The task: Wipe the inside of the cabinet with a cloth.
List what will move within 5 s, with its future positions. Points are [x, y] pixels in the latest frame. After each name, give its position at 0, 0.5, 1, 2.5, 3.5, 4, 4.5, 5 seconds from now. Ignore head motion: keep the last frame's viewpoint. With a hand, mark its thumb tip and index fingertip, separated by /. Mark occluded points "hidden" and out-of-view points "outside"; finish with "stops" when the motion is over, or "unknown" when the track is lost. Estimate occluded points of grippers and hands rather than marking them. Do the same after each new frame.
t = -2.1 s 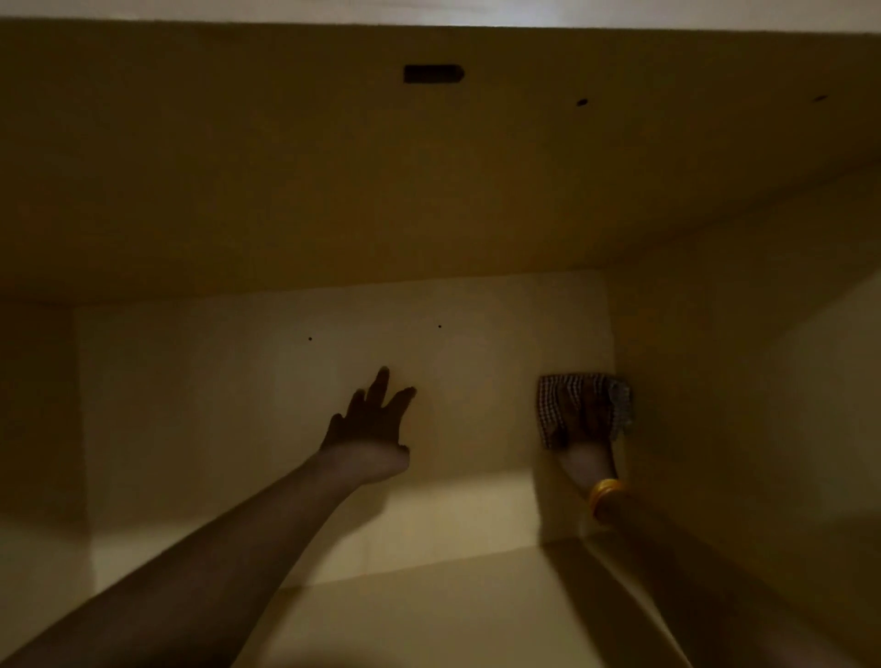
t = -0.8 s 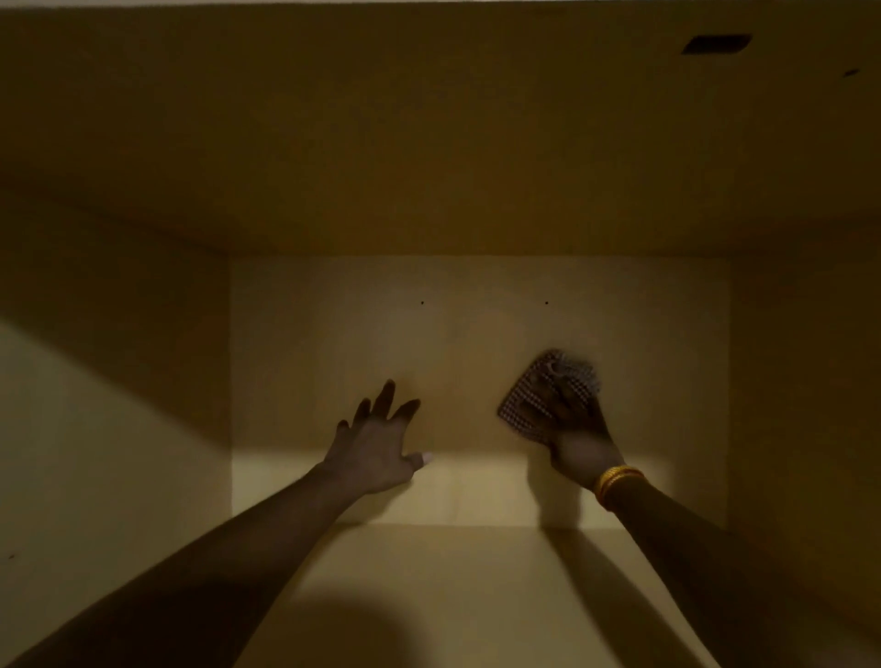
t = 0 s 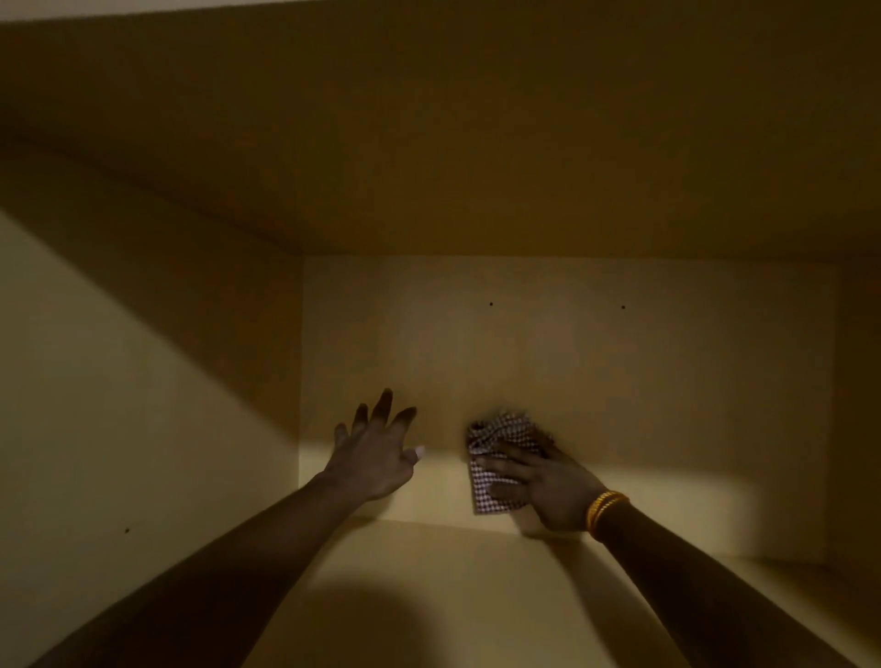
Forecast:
red and white checkered cloth: [504, 459] [431, 356] [399, 444] [489, 420] [627, 418] [646, 500] [772, 495] [782, 517]
left hand: [422, 445]/[413, 404] [370, 447]/[381, 398] [337, 474]/[339, 426] [394, 462]/[405, 414] [483, 493]/[509, 437] [549, 496]/[570, 438] [585, 528]/[604, 467] [647, 549]/[662, 482]
right hand: [544, 515]/[501, 493] [435, 418]/[405, 374] [428, 500]/[396, 472] [518, 487]/[481, 449] [643, 488]/[603, 438] [668, 558]/[652, 538] [762, 529]/[751, 489] [791, 520]/[777, 504]

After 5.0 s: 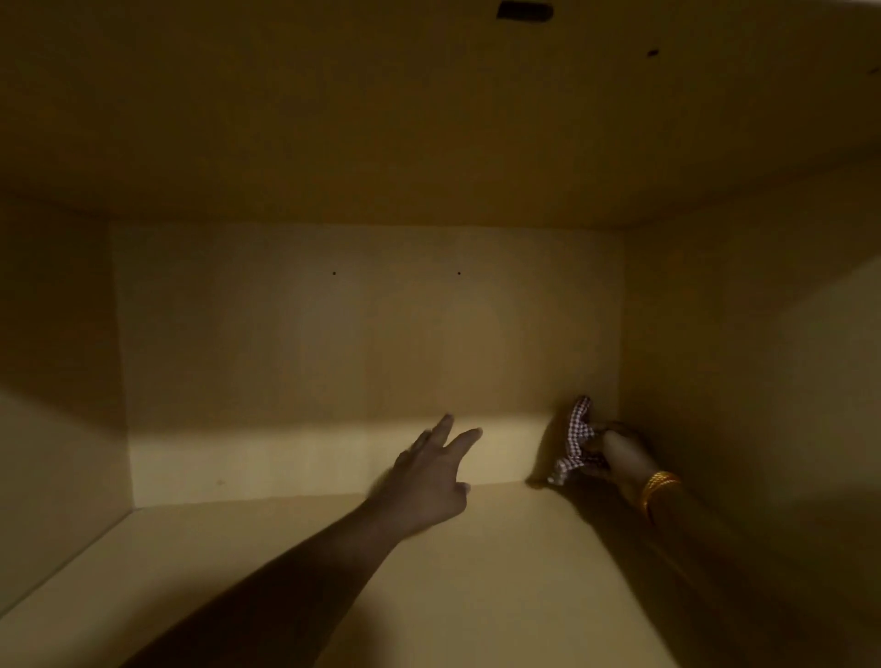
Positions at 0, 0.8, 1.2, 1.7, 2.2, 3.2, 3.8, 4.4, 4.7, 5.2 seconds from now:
red and white checkered cloth: [578, 441] [589, 502] [696, 462] [871, 462] outside [809, 367] [733, 242] [736, 336] [704, 250] [647, 325]
left hand: [466, 483]/[481, 425] [573, 486]/[554, 451] [732, 508]/[699, 463] outside outside [868, 376]/[854, 335] [760, 245]/[745, 199] [772, 349]/[759, 308] [732, 253]/[720, 218] [667, 324]/[646, 301]
right hand: [583, 442]/[575, 431] [591, 458]/[594, 466] [717, 441]/[688, 439] outside/[843, 378] outside outside/[864, 264] outside/[837, 233] [818, 320]/[812, 225] [823, 343]/[844, 253] [822, 355]/[819, 270]

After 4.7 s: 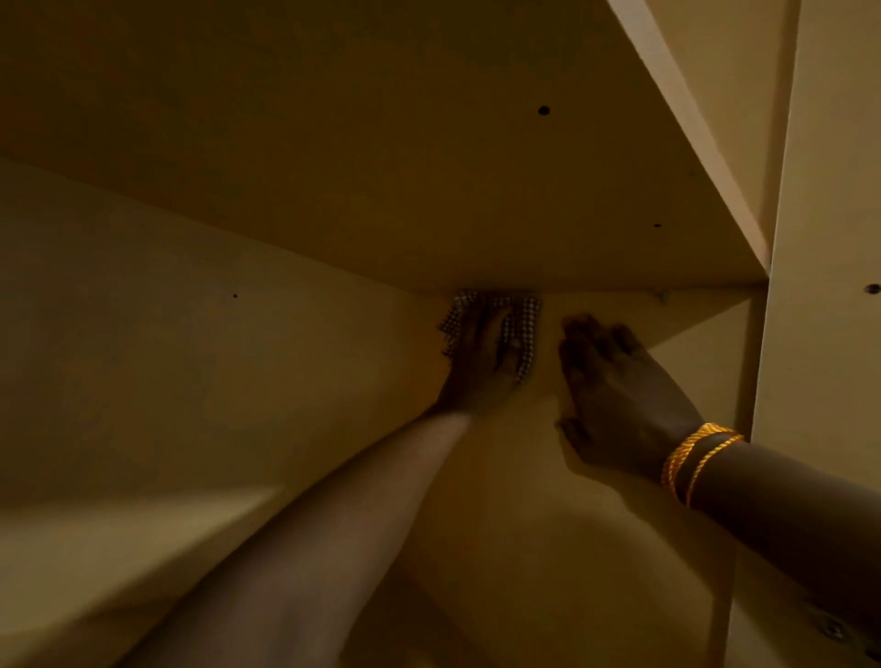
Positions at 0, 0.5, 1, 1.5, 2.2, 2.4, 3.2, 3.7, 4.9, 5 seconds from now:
red and white checkered cloth: [490, 332] [431, 392] [498, 518] [513, 431] [626, 549] [587, 565] [533, 525] [444, 541] [422, 545] [433, 562]
left hand: [511, 340]/[503, 307] [449, 394]/[434, 368] [529, 543]/[516, 486] [548, 439]/[525, 393] [680, 583]/[651, 514] [646, 578]/[599, 513] [586, 531]/[552, 486] [459, 509]/[438, 498] [409, 508]/[405, 505] [423, 521]/[429, 522]
right hand: [569, 434]/[583, 359] [566, 443]/[567, 369] [579, 448]/[547, 389] [643, 445]/[615, 390] [634, 461]/[611, 412] [641, 479]/[608, 414] [565, 487]/[560, 443] [539, 542]/[506, 480] [516, 569]/[491, 492] [490, 615]/[475, 511]

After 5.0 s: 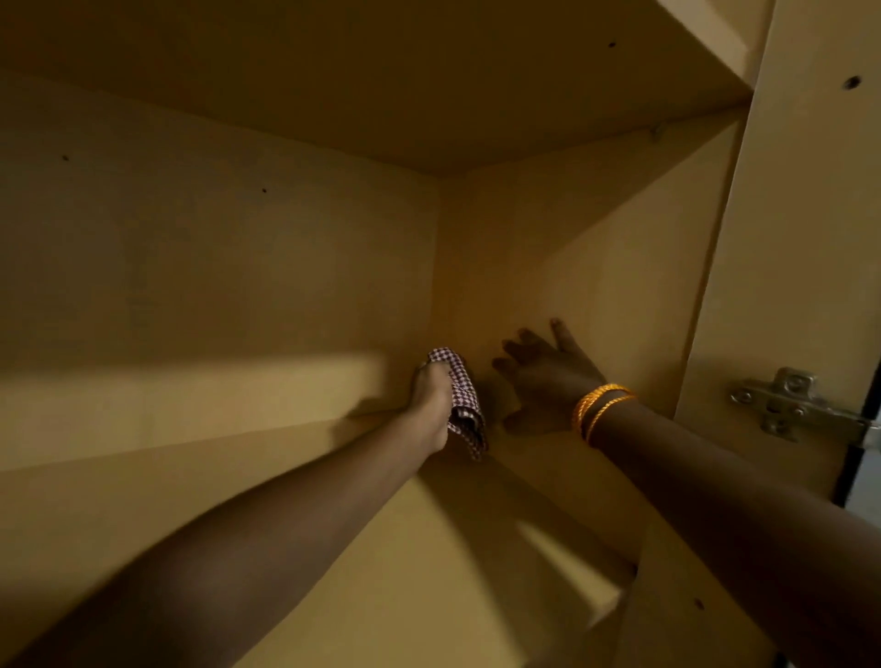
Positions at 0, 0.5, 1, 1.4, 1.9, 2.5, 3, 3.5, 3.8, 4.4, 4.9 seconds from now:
red and white checkered cloth: [457, 399] [491, 493] [513, 569] [503, 527] [426, 619] [495, 502] [341, 507] [430, 467] [419, 436] [334, 425] [308, 504]
left hand: [446, 368]/[454, 372] [475, 462]/[466, 450] [414, 554]/[399, 520] [384, 544]/[377, 504] [325, 517]/[331, 488] [324, 520]/[332, 491] [264, 492]/[277, 463] [268, 512]/[274, 481] [266, 510]/[272, 478] [270, 515]/[241, 484] [167, 578]/[156, 526]
right hand: [497, 426]/[488, 358] [517, 503]/[486, 461] [501, 576]/[510, 604] [449, 529]/[480, 496] [415, 656]/[389, 593] [451, 502]/[464, 475] [338, 533]/[323, 502] [413, 474]/[415, 451] [389, 440]/[404, 426] [280, 438]/[303, 420] [301, 543]/[278, 505]

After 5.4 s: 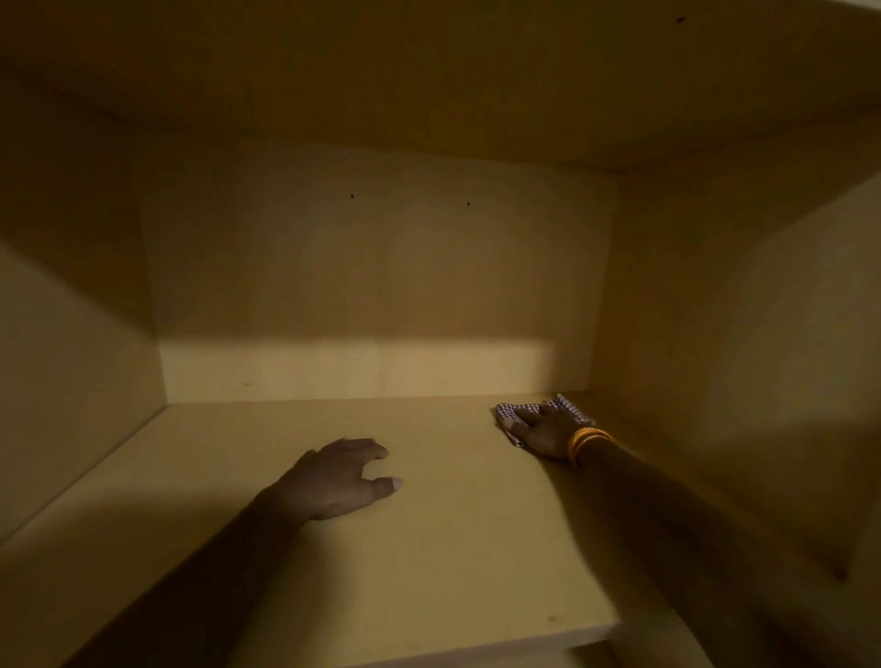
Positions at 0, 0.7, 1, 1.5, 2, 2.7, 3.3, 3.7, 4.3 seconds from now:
red and white checkered cloth: [542, 419] [431, 442] [506, 481] [489, 463] [549, 558] [387, 510] [411, 550] [419, 452] [324, 487]
left hand: [400, 478]/[390, 448] [385, 456]/[383, 451] [390, 493]/[378, 461] [388, 493]/[378, 466] [389, 493]/[375, 468] [271, 495]/[269, 471] [244, 498]/[243, 471] [245, 501]/[244, 472] [224, 501]/[207, 475]
right hand: [502, 413]/[518, 402] [412, 464]/[405, 437] [511, 516]/[480, 481] [433, 469]/[445, 444] [545, 592]/[513, 549] [316, 529]/[336, 493] [407, 584]/[376, 544] [359, 452]/[382, 441] [324, 517]/[296, 492]

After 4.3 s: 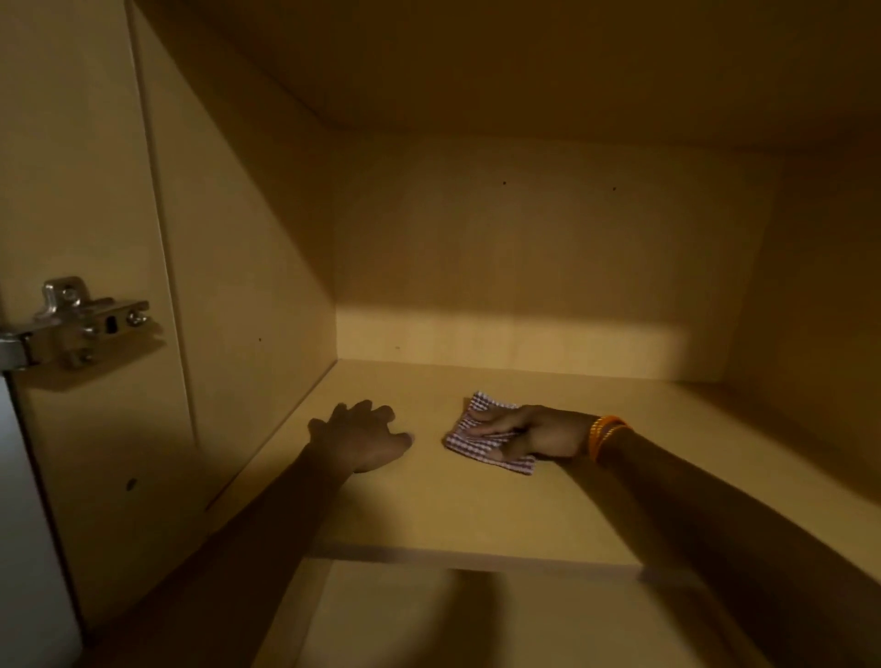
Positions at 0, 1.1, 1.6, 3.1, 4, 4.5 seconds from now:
red and white checkered cloth: [491, 432] [394, 366] [359, 387] [394, 454] [339, 495] [418, 469]
left hand: [413, 432]/[390, 414] [410, 435]/[389, 410] [414, 437]/[389, 411] [329, 440]/[318, 426] [301, 434]/[303, 418] [400, 454]/[392, 417]
right hand: [493, 456]/[466, 434] [354, 372]/[378, 361] [359, 403]/[340, 390] [410, 478]/[369, 469] [347, 527]/[307, 515] [439, 446]/[422, 436]

